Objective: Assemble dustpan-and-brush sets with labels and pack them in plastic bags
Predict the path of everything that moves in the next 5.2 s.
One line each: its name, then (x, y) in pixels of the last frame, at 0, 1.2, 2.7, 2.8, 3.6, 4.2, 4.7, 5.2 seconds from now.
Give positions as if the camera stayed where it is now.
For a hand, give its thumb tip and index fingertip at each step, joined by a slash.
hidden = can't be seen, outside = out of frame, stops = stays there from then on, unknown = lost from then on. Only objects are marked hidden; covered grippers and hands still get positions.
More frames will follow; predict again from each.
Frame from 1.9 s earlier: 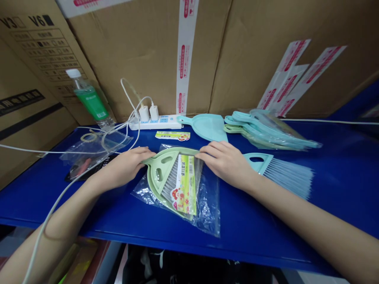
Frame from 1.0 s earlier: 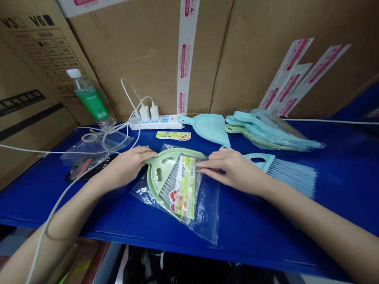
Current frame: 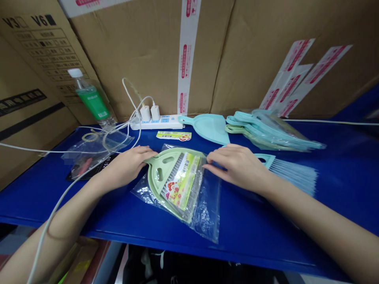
bagged green dustpan-and-brush set with label: (177, 184) (178, 183) (188, 174) (189, 172) (189, 167) stops
left hand: (145, 160)/(159, 157) (152, 163)/(168, 160) (159, 180)/(165, 198) (157, 175)/(164, 190) (153, 181)/(169, 191) (164, 198)/(175, 197) (154, 213)/(173, 199) (166, 196)/(169, 201)
right hand: (204, 163)/(207, 166) (225, 155)/(216, 150) (222, 174)/(201, 150) (224, 179)/(201, 149) (220, 190)/(220, 193) (208, 190)/(203, 189) (205, 190)/(189, 196) (210, 190)/(189, 199)

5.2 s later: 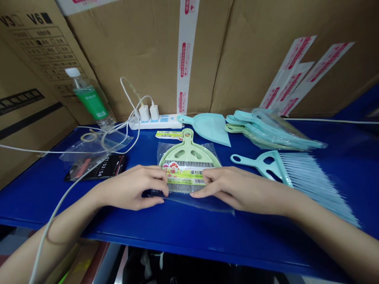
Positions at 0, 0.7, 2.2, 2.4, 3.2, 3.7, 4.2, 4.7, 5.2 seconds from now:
left hand: (165, 197)/(168, 203) (167, 184)/(165, 192) (163, 175)/(162, 180) (163, 175)/(164, 178) (162, 173)/(160, 180) (160, 175)/(158, 182) (159, 174)/(155, 181) (156, 174)/(157, 178) (155, 175)/(177, 177)
right hand: (210, 190)/(189, 200) (212, 195)/(203, 200) (204, 178)/(204, 183) (205, 177)/(204, 182) (204, 173)/(208, 178) (204, 176)/(211, 180) (206, 173)/(210, 181) (211, 173)/(209, 179) (218, 176)/(206, 177)

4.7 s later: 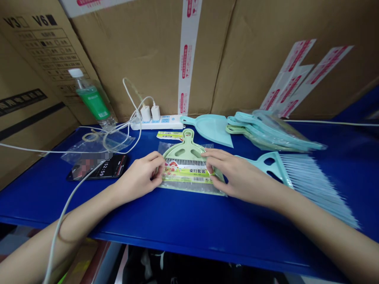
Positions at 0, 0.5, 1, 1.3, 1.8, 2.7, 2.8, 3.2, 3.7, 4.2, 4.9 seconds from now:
left hand: (157, 173)/(158, 178) (157, 175)/(178, 177) (160, 175)/(177, 176) (168, 179)/(181, 177) (166, 176)/(181, 176) (169, 177)/(184, 177) (167, 176)/(182, 177) (156, 173)/(173, 176) (146, 170)/(160, 175) (147, 170)/(156, 174) (161, 177)/(174, 177)
right hand: (212, 173)/(211, 179) (219, 176)/(207, 177) (208, 178)/(190, 178) (205, 181)/(186, 177) (207, 179)/(194, 180) (210, 179)/(195, 183) (211, 178)/(197, 183) (218, 175)/(206, 186) (229, 171)/(213, 185) (230, 170)/(219, 183) (214, 175)/(208, 184)

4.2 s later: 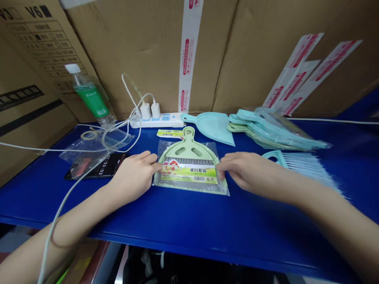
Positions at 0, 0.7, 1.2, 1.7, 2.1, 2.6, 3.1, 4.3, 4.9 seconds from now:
left hand: (146, 169)/(156, 173) (161, 176)/(174, 176) (163, 175)/(182, 174) (164, 175)/(183, 174) (165, 175)/(181, 175) (160, 173)/(171, 176) (147, 170)/(163, 174) (154, 171)/(157, 176) (163, 192)/(169, 202)
right hand: (232, 169)/(221, 182) (215, 174)/(209, 183) (211, 178)/(186, 178) (206, 178)/(185, 179) (207, 178)/(188, 180) (212, 176)/(196, 184) (222, 176)/(210, 187) (215, 149)/(206, 139) (209, 147)/(207, 137)

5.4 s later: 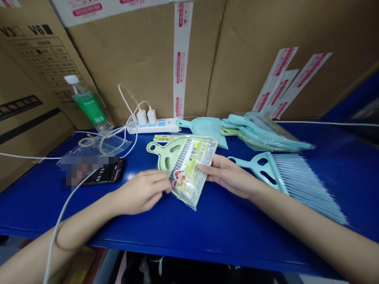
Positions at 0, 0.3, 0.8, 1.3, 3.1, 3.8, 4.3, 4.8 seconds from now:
bagged green dustpan-and-brush set with label: (185, 164) (189, 165) (192, 157) (201, 138) hidden (269, 120) (259, 114) (259, 115)
left hand: (160, 185)/(167, 194) (148, 164)/(158, 150) (155, 164)/(158, 152) (156, 161)/(158, 141) (157, 171)/(164, 162) stops
right hand: (195, 169)/(188, 158) (201, 158)/(193, 149) (205, 160)/(194, 146) (219, 142)/(210, 131) unknown

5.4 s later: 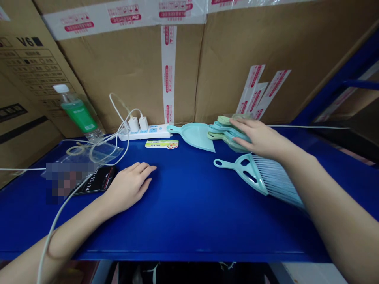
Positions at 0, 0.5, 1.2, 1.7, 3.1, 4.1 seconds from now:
bagged green dustpan-and-brush set with label: (237, 121) (246, 128) stops
light blue dustpan: (197, 136) (195, 135) (195, 147) (194, 156) (199, 185) (200, 188)
light blue hand brush: (259, 174) (259, 174) (259, 174) (259, 174) (201, 176) (197, 183)
left hand: (149, 177)/(156, 170) (149, 177)/(156, 170) (149, 177)/(156, 169) (155, 171)/(161, 154) (166, 189)/(176, 191) (159, 174)/(168, 168)
right hand: (230, 137)/(225, 123) (209, 159)/(201, 153) (211, 161)/(201, 169) (217, 168)/(210, 173) (190, 180)/(188, 178) (193, 180)/(184, 162)

